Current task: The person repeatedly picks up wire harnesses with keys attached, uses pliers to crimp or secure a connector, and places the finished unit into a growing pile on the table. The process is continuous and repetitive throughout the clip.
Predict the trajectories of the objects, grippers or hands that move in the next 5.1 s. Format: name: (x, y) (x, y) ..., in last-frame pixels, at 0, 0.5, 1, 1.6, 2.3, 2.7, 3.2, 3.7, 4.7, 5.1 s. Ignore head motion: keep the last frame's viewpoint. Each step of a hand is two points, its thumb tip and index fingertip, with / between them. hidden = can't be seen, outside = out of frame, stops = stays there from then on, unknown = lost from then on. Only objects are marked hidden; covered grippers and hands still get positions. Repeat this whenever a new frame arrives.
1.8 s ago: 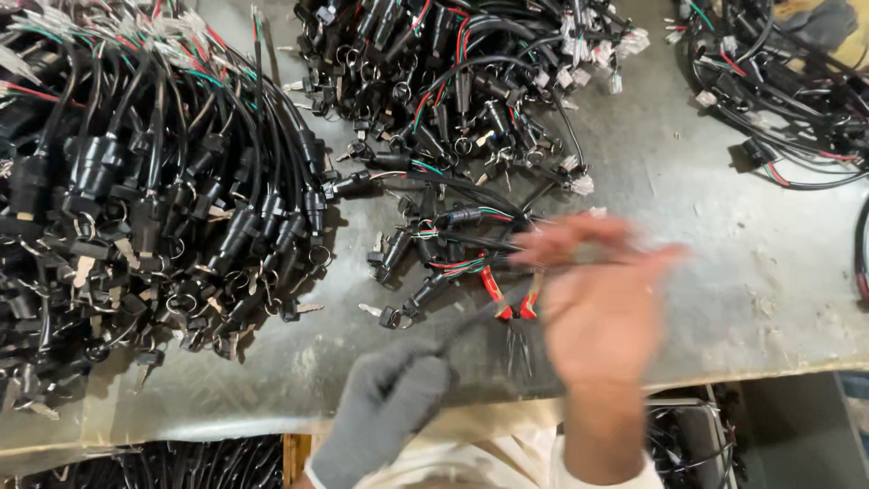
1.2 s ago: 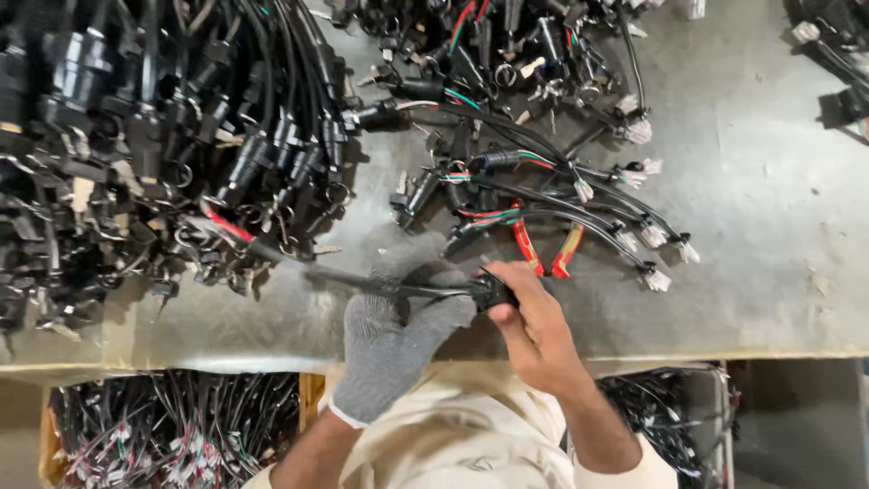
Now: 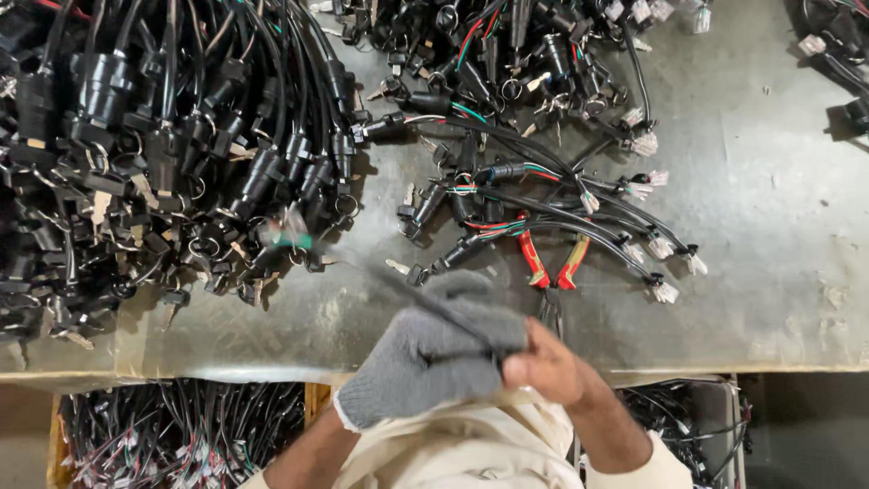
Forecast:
red and yellow pliers: (551, 283) (551, 283) (543, 251) (555, 314) (488, 320) (494, 334) (481, 331) (485, 318) (537, 293) (537, 293)
black key switch wire harness: (445, 315) (475, 248) (478, 233) (500, 268) (491, 294) (493, 287) (495, 282) (500, 282) hidden hidden
black key switch wire harness: (523, 224) (523, 224) (523, 224) (523, 224) (523, 224) (523, 224) (523, 224) (523, 224) (531, 285) (430, 357)
left hand: (498, 380)/(504, 360) (469, 322)/(482, 286) (447, 308)/(462, 289) (444, 316)/(468, 288) (460, 362)/(446, 284) (436, 355)/(444, 297) (453, 366)/(450, 294) (442, 338)/(441, 299) (490, 361)/(495, 317) (499, 335)/(494, 316)
right hand: (509, 363)/(480, 331) (488, 359)/(500, 309) (543, 288)/(539, 243) (521, 320)/(513, 308) (476, 328)/(477, 301) (477, 336)/(499, 317) (460, 335)/(480, 313) (474, 331)/(495, 308) (566, 304)/(549, 274) (474, 388)/(458, 353)

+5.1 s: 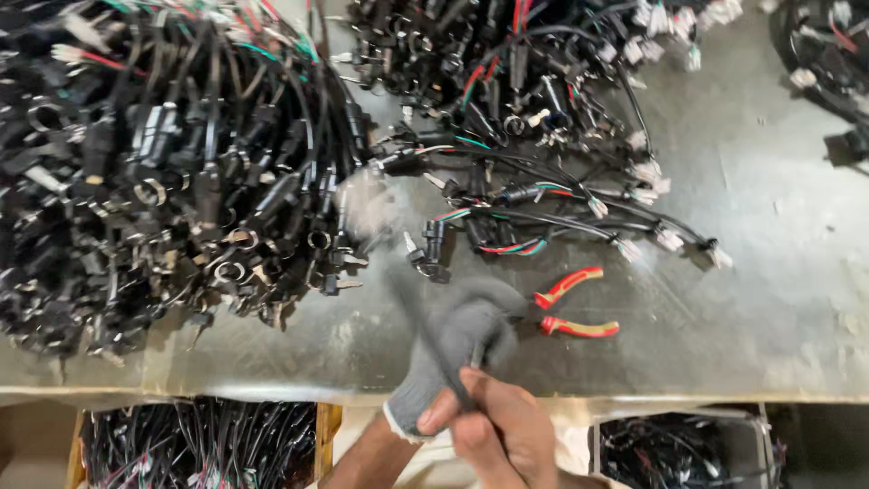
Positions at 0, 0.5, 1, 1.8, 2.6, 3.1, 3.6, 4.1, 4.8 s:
red and yellow pliers: (546, 312) (546, 312) (546, 312) (546, 312) (546, 312) (546, 312) (546, 312) (567, 336) (518, 341)
black key switch wire harness: (448, 374) (469, 307) (628, 425) (435, 322) (477, 298) (447, 352) (443, 263) (535, 300) (516, 297)
left hand: (516, 356)/(511, 337) (465, 326)/(480, 313) (560, 439)/(558, 425) (485, 348)/(478, 311) (505, 358)/(511, 313) (504, 413)/(511, 393) (448, 319)/(468, 301) (489, 339)/(513, 315) (493, 375)/(474, 294)
right hand: (491, 405)/(476, 372) (512, 349)/(516, 332) outside/(811, 440) (519, 339)/(518, 307) (517, 359)/(497, 359) (528, 416)/(483, 388) (505, 378)/(530, 295) (536, 344)/(525, 312) (508, 351)/(518, 324)

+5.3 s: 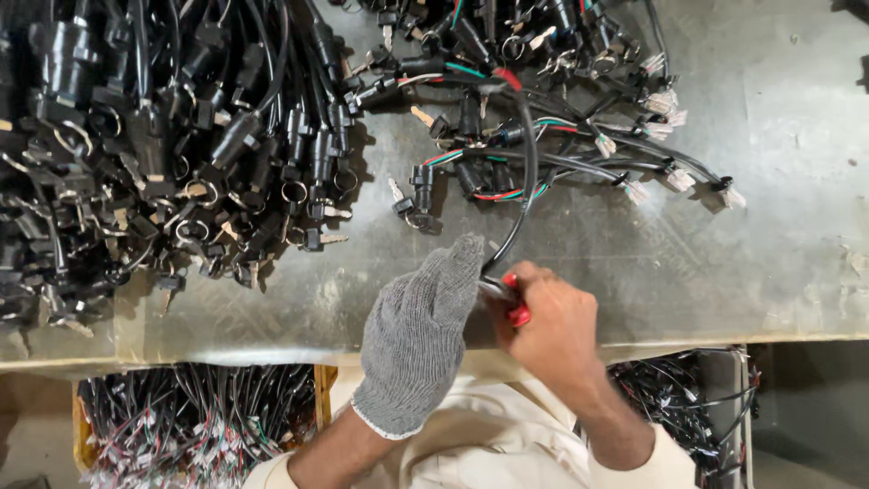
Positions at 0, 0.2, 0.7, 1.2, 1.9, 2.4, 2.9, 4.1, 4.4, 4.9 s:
red and yellow pliers: (511, 296) (501, 305) (502, 293) (541, 259) stops
black key switch wire harness: (511, 242) (511, 242) (500, 263) hidden hidden hidden hidden hidden hidden hidden
black key switch wire harness: (546, 186) (546, 186) (546, 186) (546, 186) (529, 224) (563, 255) (443, 270) (410, 274) (401, 296) (452, 236)
left hand: (447, 318)/(465, 251) (468, 315)/(465, 247) (476, 320)/(470, 264) (304, 203)/(178, 98) (522, 277)/(518, 262) (476, 268)/(494, 245) (442, 289)/(445, 292) (472, 291)/(461, 264) (477, 308)/(453, 273) (495, 306)/(481, 263)
right hand: (498, 305)/(512, 284) (485, 318)/(501, 293) (485, 310)/(500, 278) (544, 200)/(535, 171) (556, 202)/(556, 172) (591, 279)/(516, 301) (471, 321)/(461, 293) (487, 305)/(489, 266) (497, 302)/(487, 262) (505, 300)/(492, 274)

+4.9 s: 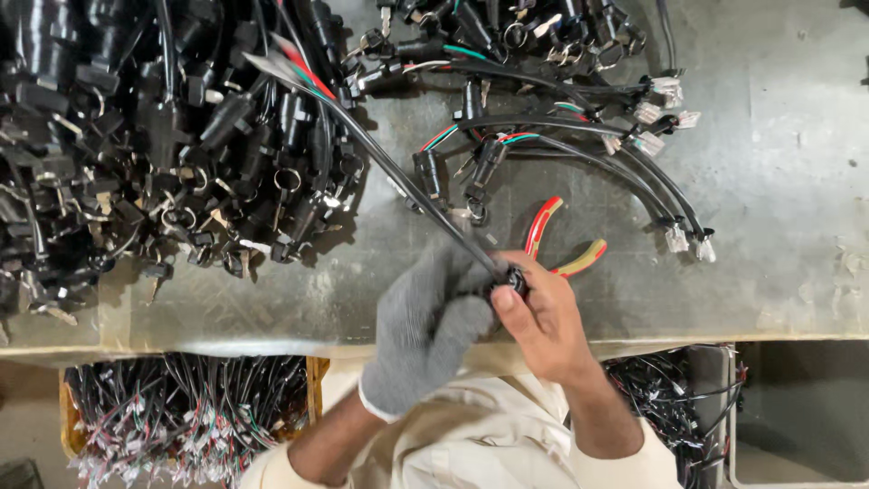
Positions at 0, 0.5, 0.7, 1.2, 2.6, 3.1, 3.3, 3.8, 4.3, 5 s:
red and yellow pliers: (540, 258) (540, 258) (540, 258) (540, 258) (508, 292) (497, 313) (510, 311) (504, 258) (535, 244) (535, 244)
black key switch wire harness: (448, 227) (446, 243) (437, 305) (402, 202) (505, 252) (514, 237) (515, 290) (422, 234) hidden hidden
black key switch wire harness: (478, 122) (478, 122) (478, 122) (478, 122) (478, 122) (478, 122) (478, 122) (478, 122) (483, 123) (432, 292)
left hand: (490, 298)/(478, 255) (494, 335)/(506, 291) (498, 378)/(503, 362) (431, 268)/(443, 247) (473, 317)/(463, 249) (462, 319)/(466, 259) (480, 346)/(483, 271) (397, 275)/(394, 236) (405, 206)/(370, 107) (448, 275)/(461, 256)
right hand: (500, 292)/(488, 266) (493, 314)/(465, 281) (518, 367)/(467, 309) (497, 336)/(504, 233) (501, 306)/(514, 283) (476, 323)/(491, 297) (467, 309)/(492, 286) (478, 276)/(513, 239) (530, 139)/(522, 126) (461, 348)/(429, 352)

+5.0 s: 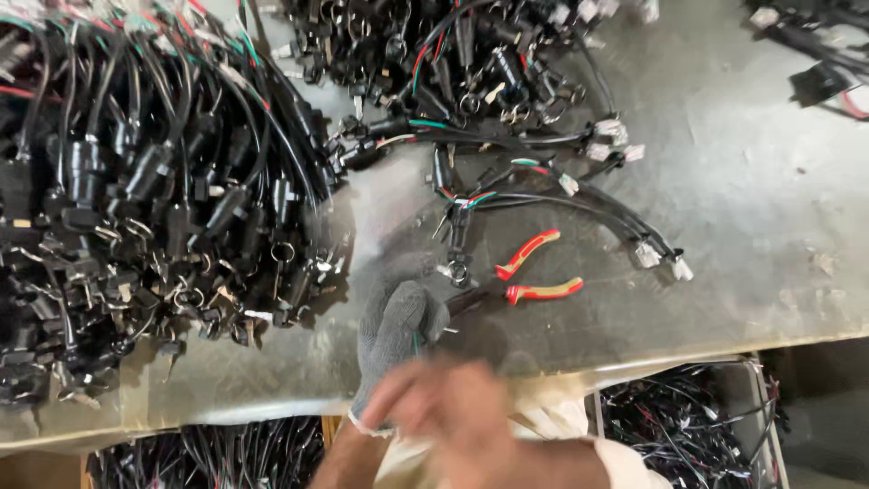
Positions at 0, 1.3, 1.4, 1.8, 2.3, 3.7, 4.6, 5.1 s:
red and yellow pliers: (509, 284) (509, 284) (509, 284) (509, 284) (509, 284) (509, 284) (509, 284) (574, 272)
black key switch wire harness: (418, 340) (526, 298) (449, 250) (416, 344) (404, 319) (421, 335) (426, 271) (467, 275)
left hand: (438, 322)/(448, 302) (485, 341)/(492, 325) (440, 316)/(461, 295) (458, 343)/(438, 312) (468, 343)/(460, 309) (470, 396)/(485, 357) (444, 324)/(449, 292) (448, 336)/(472, 316)
right hand: (446, 390)/(422, 398) (724, 246)/(677, 224) (538, 303)/(519, 245) (489, 333)/(480, 289) (495, 338)/(477, 308) (500, 381)/(477, 377) (480, 355)/(486, 294) (537, 301)/(540, 278)

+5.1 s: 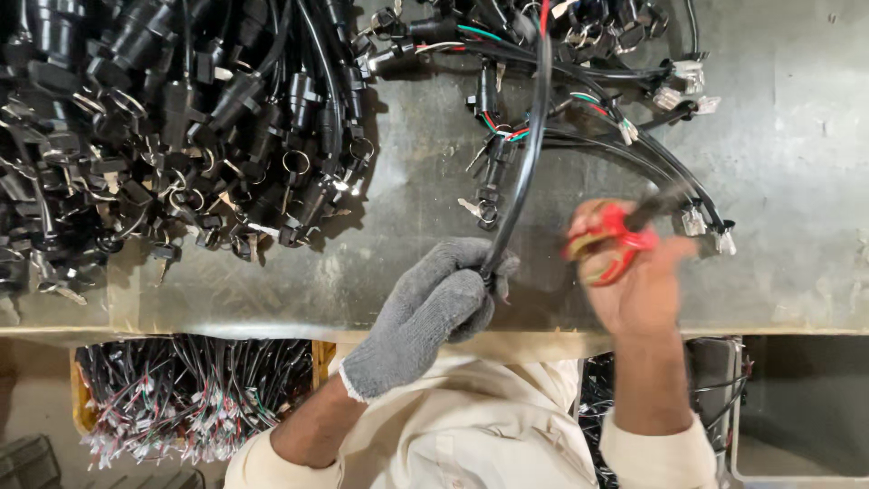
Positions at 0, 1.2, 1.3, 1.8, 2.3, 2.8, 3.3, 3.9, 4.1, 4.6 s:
red and yellow pliers: (622, 231) (520, 283) (524, 290) (517, 290) (506, 266) (538, 226) stops
black key switch wire harness: (511, 217) (511, 237) (513, 236) (525, 238) (510, 216) hidden hidden hidden hidden hidden
black key switch wire harness: (554, 133) (554, 133) (554, 133) (554, 133) (554, 133) (561, 151) (562, 269) (484, 256) (538, 284) (647, 353)
left hand: (473, 281)/(498, 263) (470, 309)/(461, 243) (458, 307)/(464, 244) (491, 330)/(488, 245) (444, 288)/(440, 254) (439, 210)/(398, 107) (491, 287)/(504, 257) (474, 286)/(489, 278) (527, 377)/(530, 341) (537, 362)/(541, 351)
right hand: (564, 257)/(570, 232) (506, 288)/(519, 270) (512, 292)/(522, 273) (487, 292)/(503, 267) (493, 275)/(511, 247) (566, 154)/(563, 137) (608, 255)/(548, 263) (488, 319)/(475, 289) (550, 337)/(545, 282) outside

